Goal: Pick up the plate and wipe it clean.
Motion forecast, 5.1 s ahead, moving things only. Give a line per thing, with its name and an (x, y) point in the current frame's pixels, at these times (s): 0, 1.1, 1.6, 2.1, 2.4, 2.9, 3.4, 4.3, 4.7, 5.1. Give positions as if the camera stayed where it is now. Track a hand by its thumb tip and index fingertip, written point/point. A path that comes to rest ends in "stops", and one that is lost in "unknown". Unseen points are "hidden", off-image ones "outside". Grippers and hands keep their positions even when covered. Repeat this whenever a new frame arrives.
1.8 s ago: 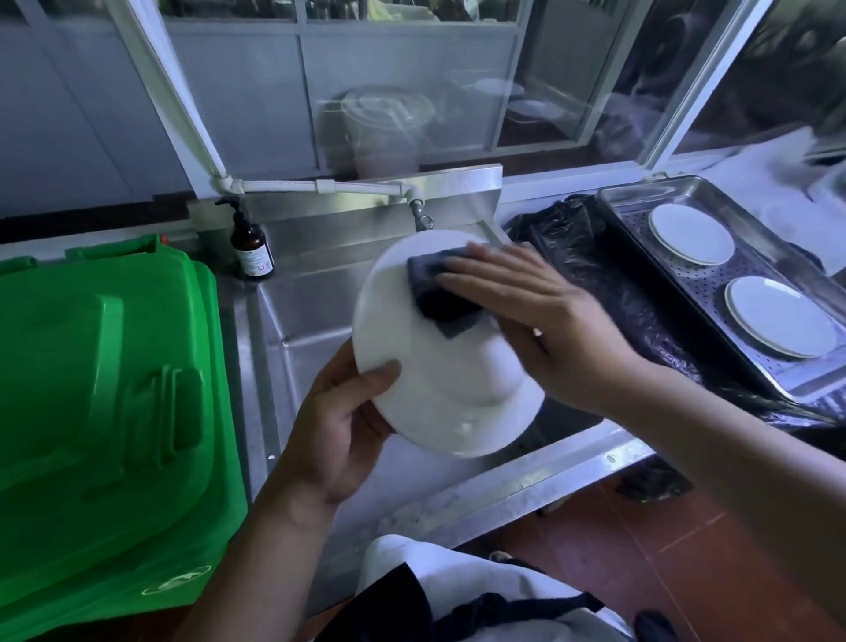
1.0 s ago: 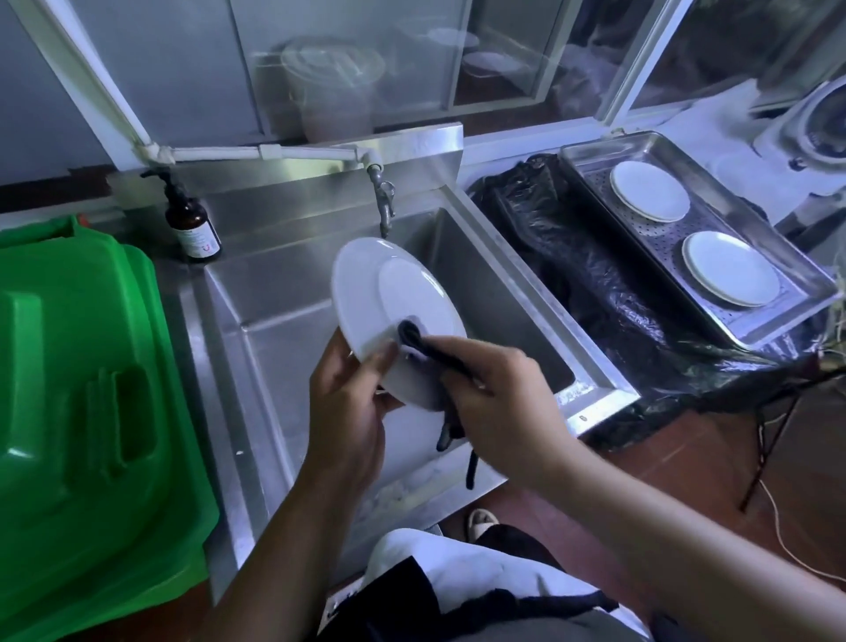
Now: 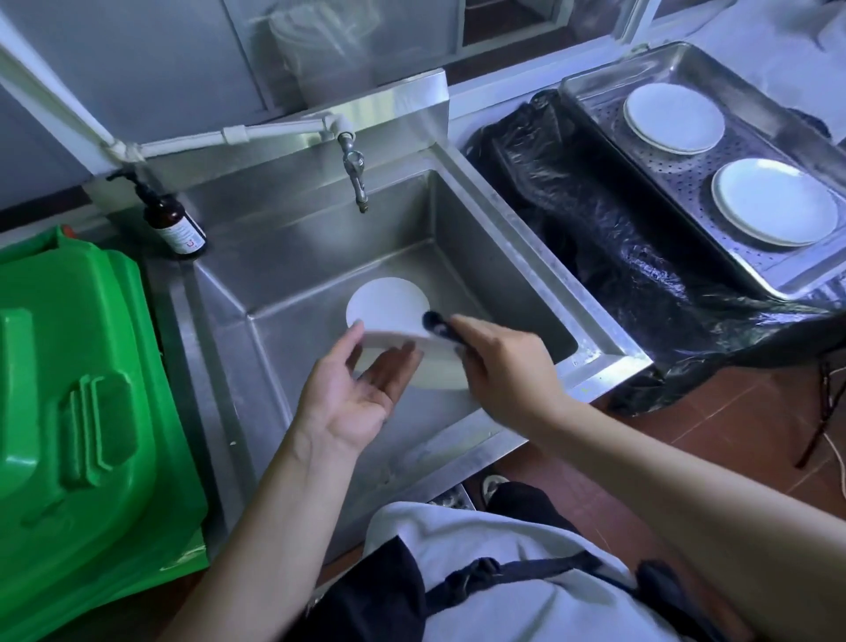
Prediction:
white round plate: (416, 355) (466, 333) (458, 320) (475, 318) (472, 330) (464, 337) (426, 325) (417, 359) (452, 349) (584, 358)
dark grey cloth: (443, 328) (542, 322) (435, 279) (475, 362) (509, 390) (506, 269) (452, 285) (573, 356) (577, 384) hidden
left hand: (371, 324)/(382, 329) (456, 382)/(441, 312) (471, 367)/(447, 291) (472, 351)/(445, 311) (469, 377)/(444, 319) (464, 391)/(440, 326) (426, 392)/(391, 321) (402, 399)/(384, 340) (421, 385)/(422, 328) (525, 369)/(549, 320)
right hand: (469, 347)/(447, 330) (549, 304)/(540, 292) (456, 285)/(437, 257) (502, 387)/(477, 371) (539, 405)/(518, 389) (532, 275)/(509, 255) (489, 290)/(460, 276) (601, 377)/(563, 355) (583, 415)/(575, 377) (711, 358)/(691, 346)

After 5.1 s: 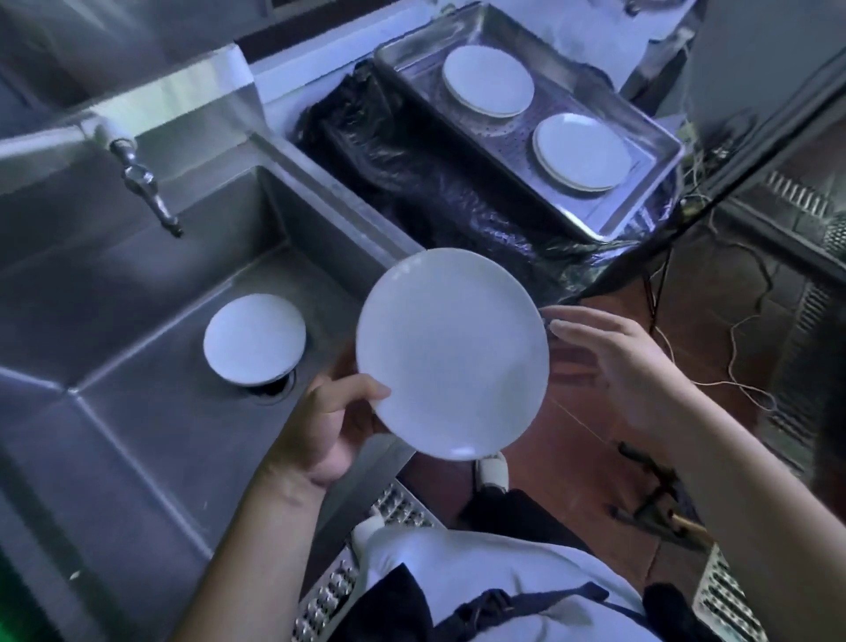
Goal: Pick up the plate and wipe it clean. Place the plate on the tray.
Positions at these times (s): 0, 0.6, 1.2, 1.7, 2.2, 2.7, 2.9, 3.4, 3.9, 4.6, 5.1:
white round plate: (452, 353) (580, 297) (577, 187) (527, 94) (484, 88) (478, 96) (479, 94) (481, 81) stops
left hand: (392, 391)/(407, 329) (575, 273)/(576, 252) (580, 158)/(577, 143) (530, 57)/(532, 46) (496, 57)/(490, 43) (491, 73)/(472, 72) (494, 66)/(462, 62) (584, 150)/(541, 122) (637, 385)/(588, 411) (432, 458)/(352, 506) (298, 421)/(253, 420)
right hand: (556, 327)/(538, 319) (702, 253)/(676, 265) (664, 135)/(651, 147) (577, 46)/(572, 60) (518, 40)/(513, 50) (517, 46)/(510, 53) (522, 44)/(510, 48) (612, 129)/(571, 108) (654, 353)/(606, 318) (412, 372)/(371, 340) (368, 316)/(353, 299)

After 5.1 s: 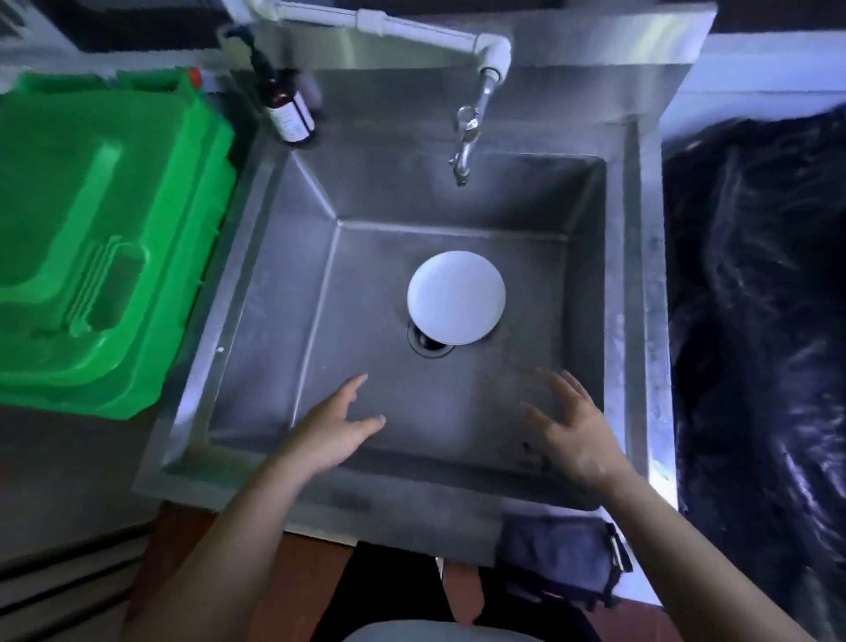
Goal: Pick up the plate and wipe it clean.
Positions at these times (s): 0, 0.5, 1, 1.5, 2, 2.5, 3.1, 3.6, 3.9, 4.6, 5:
white round plate: (456, 297) (456, 297) (452, 294) (462, 283) (490, 324) (514, 150) (519, 396) (548, 397) (624, 339) (556, 412) (514, 454)
left hand: (382, 416)/(366, 373) (398, 309)/(395, 310) (418, 288)/(421, 286) (432, 282)/(428, 258) (454, 347)/(443, 283) (386, 326)/(319, 194) (457, 415)/(415, 339) (436, 359)/(448, 337) (415, 283)/(435, 223) (477, 459)/(488, 409) (429, 520)/(458, 454)
right hand: (519, 408)/(530, 372) (494, 333)/(491, 338) (488, 280)/(479, 298) (500, 283)/(487, 289) (537, 361)/(511, 349) (764, 234)/(698, 180) (688, 396)/(644, 418) (688, 420)/(643, 436) outside/(823, 409) (681, 411)/(645, 408) (636, 435)/(608, 439)

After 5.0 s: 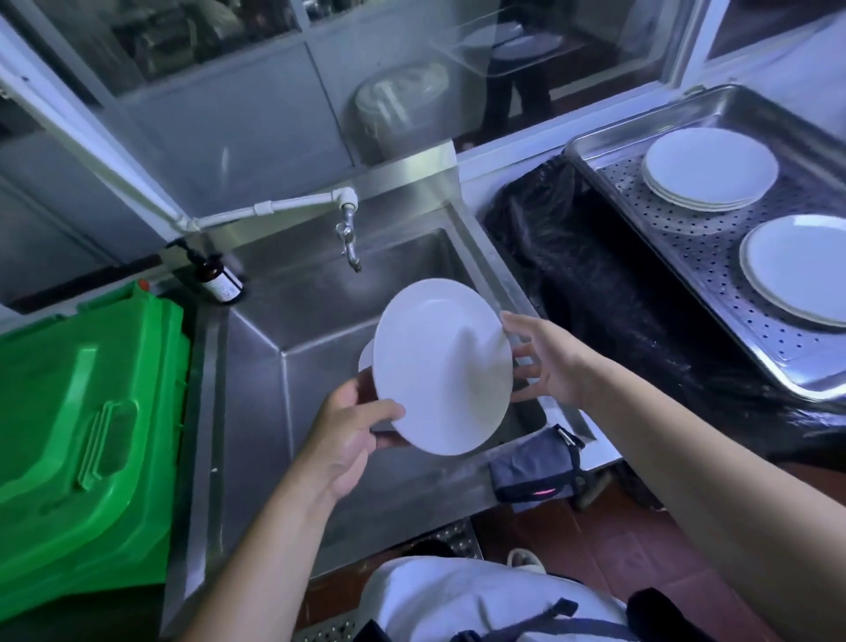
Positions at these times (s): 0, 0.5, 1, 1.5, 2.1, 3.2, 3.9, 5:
white round plate: (443, 367) (391, 405) (380, 400) (348, 389) (347, 318) (404, 283) (382, 214) (429, 258)
dark grey cloth: (535, 467) (535, 467) (524, 468) (514, 433) (476, 361) (419, 233) (365, 300) (326, 184)
left hand: (402, 410)/(405, 373) (359, 438)/(365, 412) (345, 438)/(354, 403) (314, 429)/(324, 394) (288, 354)/(309, 299) (377, 332)/(375, 217) (322, 274)/(301, 174) (337, 315)/(325, 235)
right hand: (497, 319)/(491, 335) (524, 521)/(516, 480) (536, 474)/(515, 466) (523, 431)/(507, 413) (447, 352)/(450, 334) (416, 204)/(392, 217) (395, 362)/(326, 307) (342, 237)/(260, 203)

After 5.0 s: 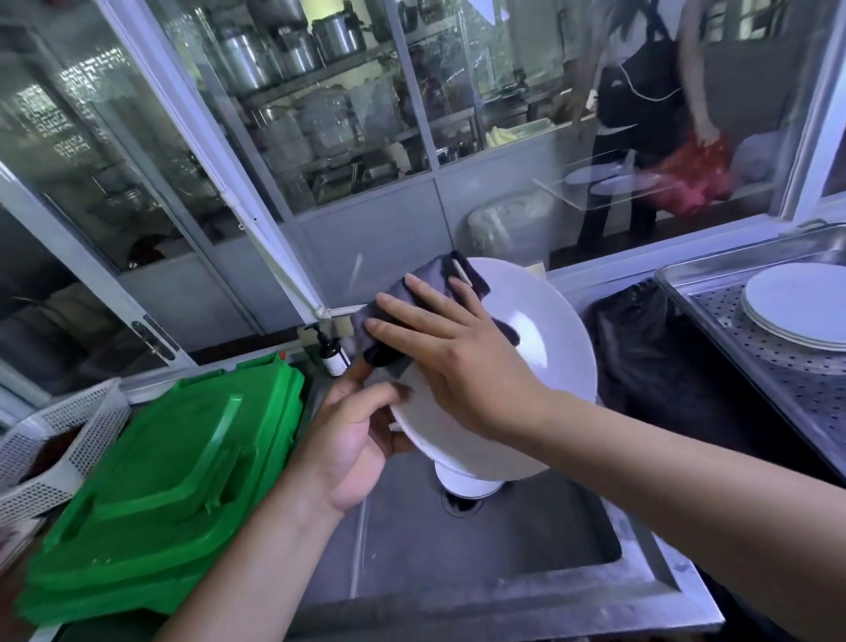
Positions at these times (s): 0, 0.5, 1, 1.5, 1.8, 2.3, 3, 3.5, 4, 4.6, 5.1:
white round plate: (489, 369) (440, 352) (437, 355) (479, 373) (494, 396) (450, 344) (449, 370) (408, 378) (422, 429) (458, 501) (430, 483)
dark grey cloth: (423, 311) (475, 306) (552, 435) (452, 386) (457, 365) (526, 351) (495, 336) (453, 410) (472, 458) (506, 502) (518, 511)
left hand: (416, 402)/(417, 345) (385, 399)/(384, 334) (389, 398)/(381, 341) (418, 417)/(418, 348) (428, 437)/(433, 364) (398, 405)/(390, 341) (403, 410)/(401, 356) (367, 421)/(371, 369) (384, 448)/(398, 414) (415, 459)/(424, 450) (372, 477)/(412, 458)
right hand: (428, 347)/(380, 320) (482, 346)/(442, 322) (549, 416)/(500, 423) (436, 398)/(420, 333) (437, 369)/(423, 298) (512, 335)/(532, 301) (479, 319)/(489, 283) (430, 414)/(439, 363) (471, 505)/(449, 451) (483, 502)/(485, 486) (493, 490)/(503, 479)

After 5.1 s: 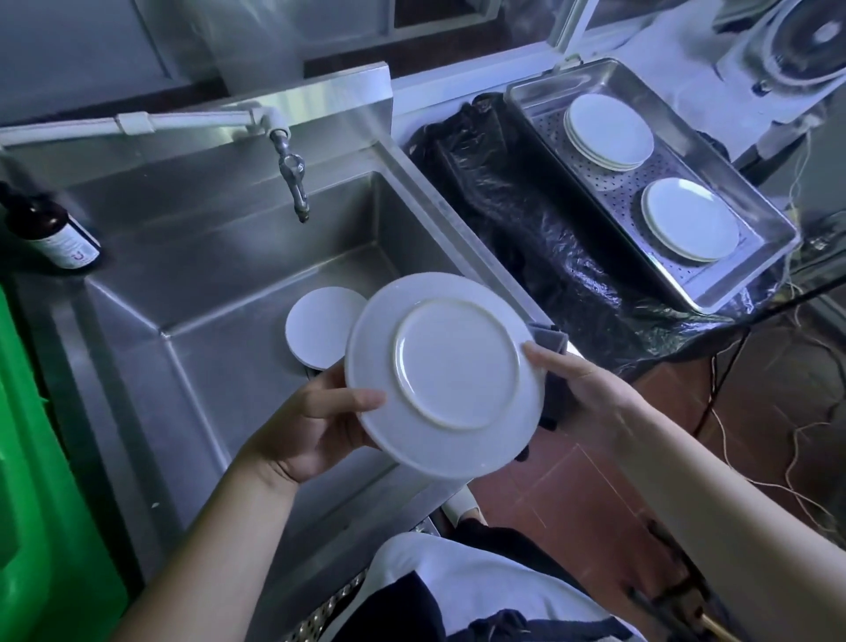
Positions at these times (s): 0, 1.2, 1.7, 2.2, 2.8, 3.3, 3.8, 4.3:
white round plate: (444, 375) (435, 355) (468, 359) (458, 357) (428, 365) (484, 381) (459, 320) (445, 303)
dark grey cloth: (550, 364) (431, 346) (507, 408) (550, 336) (476, 395) (488, 323) (541, 300) (495, 372)
left hand: (391, 400)/(407, 354) (428, 408)/(447, 339) (421, 362)/(437, 332) (430, 386)/(439, 348) (391, 389)/(399, 349) (418, 366)/(444, 343) (418, 326)/(425, 289) (459, 347)/(458, 318)
right hand: (517, 354)/(507, 339) (435, 408)/(409, 349) (523, 470)/(485, 433) (540, 324)/(522, 301) (487, 444)/(458, 411) (511, 367)/(469, 334) (533, 317)/(514, 312) (492, 364)/(466, 365)

